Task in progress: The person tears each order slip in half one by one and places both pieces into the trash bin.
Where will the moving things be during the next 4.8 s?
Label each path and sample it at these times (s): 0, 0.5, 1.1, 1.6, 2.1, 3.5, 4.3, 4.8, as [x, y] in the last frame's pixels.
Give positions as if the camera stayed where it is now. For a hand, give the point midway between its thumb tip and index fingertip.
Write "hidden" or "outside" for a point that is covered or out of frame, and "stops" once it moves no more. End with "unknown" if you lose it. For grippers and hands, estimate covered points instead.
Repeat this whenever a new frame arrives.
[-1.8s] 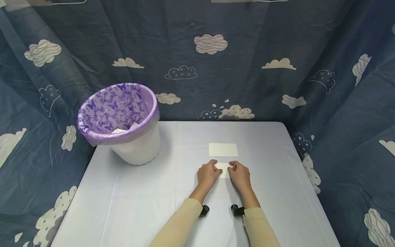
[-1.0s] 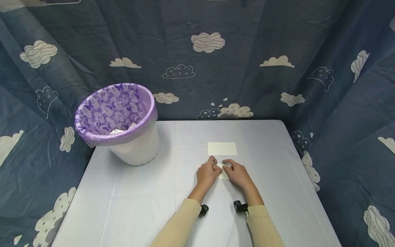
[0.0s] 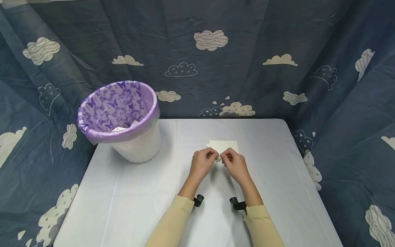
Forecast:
cream paper order slip: [218, 157] [214, 149] [212, 143] [211, 143] [209, 144] [219, 140] [222, 139] [219, 138]
left hand: [223, 154] [220, 149] [218, 146] [216, 145] [213, 143] [204, 142] [199, 140] [198, 139]
right hand: [226, 155] [223, 150] [220, 147] [219, 146] [222, 145] [229, 146] [233, 145] [231, 142]

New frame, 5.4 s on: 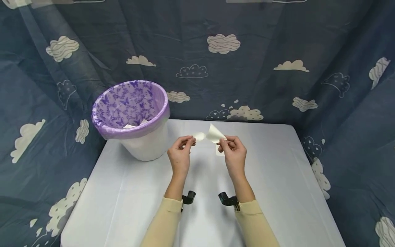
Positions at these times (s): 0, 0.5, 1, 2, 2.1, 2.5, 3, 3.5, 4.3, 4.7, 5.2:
cream paper order slip: [214, 134] [189, 114] [156, 105] hidden hidden hidden hidden hidden hidden hidden hidden
cream paper order slip: [222, 151] [222, 151] [222, 151] [222, 151] [222, 151] [222, 151] [222, 151] [222, 151] [227, 148] [229, 147] [230, 146]
left hand: [199, 136] [172, 118] [146, 112] [149, 112] [154, 113] [189, 119] [209, 125] [212, 132] [226, 147] [229, 145] [230, 147]
right hand: [227, 138] [204, 118] [172, 107] [170, 111] [174, 112] [198, 117] [221, 126] [234, 137] [239, 149] stops

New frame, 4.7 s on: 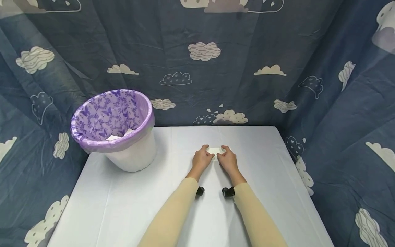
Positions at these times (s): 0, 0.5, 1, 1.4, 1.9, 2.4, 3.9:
cream paper order slip: [215, 152] [216, 151] [217, 152] [216, 153] [214, 154] [203, 155] [193, 161]
left hand: [217, 149] [217, 150] [218, 150] [219, 150] [216, 146] [207, 148] [201, 154]
right hand: [225, 150] [227, 149] [226, 151] [225, 149] [222, 147] [211, 149] [204, 155]

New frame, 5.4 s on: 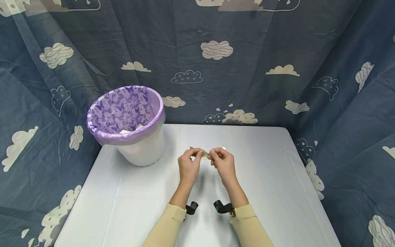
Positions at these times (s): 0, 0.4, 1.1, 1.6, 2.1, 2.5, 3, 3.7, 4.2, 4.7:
cream paper order slip: [206, 155] [206, 155] [206, 156] [209, 149] [215, 144] [221, 147] [217, 146] [197, 114] [165, 104] [143, 111]
left hand: [209, 150] [207, 150] [206, 150] [202, 147] [197, 147] [195, 147] [194, 146] [166, 123] [137, 115] [131, 117]
right hand: [216, 152] [216, 151] [218, 151] [221, 151] [223, 151] [226, 151] [224, 149] [203, 118] [173, 108] [151, 115]

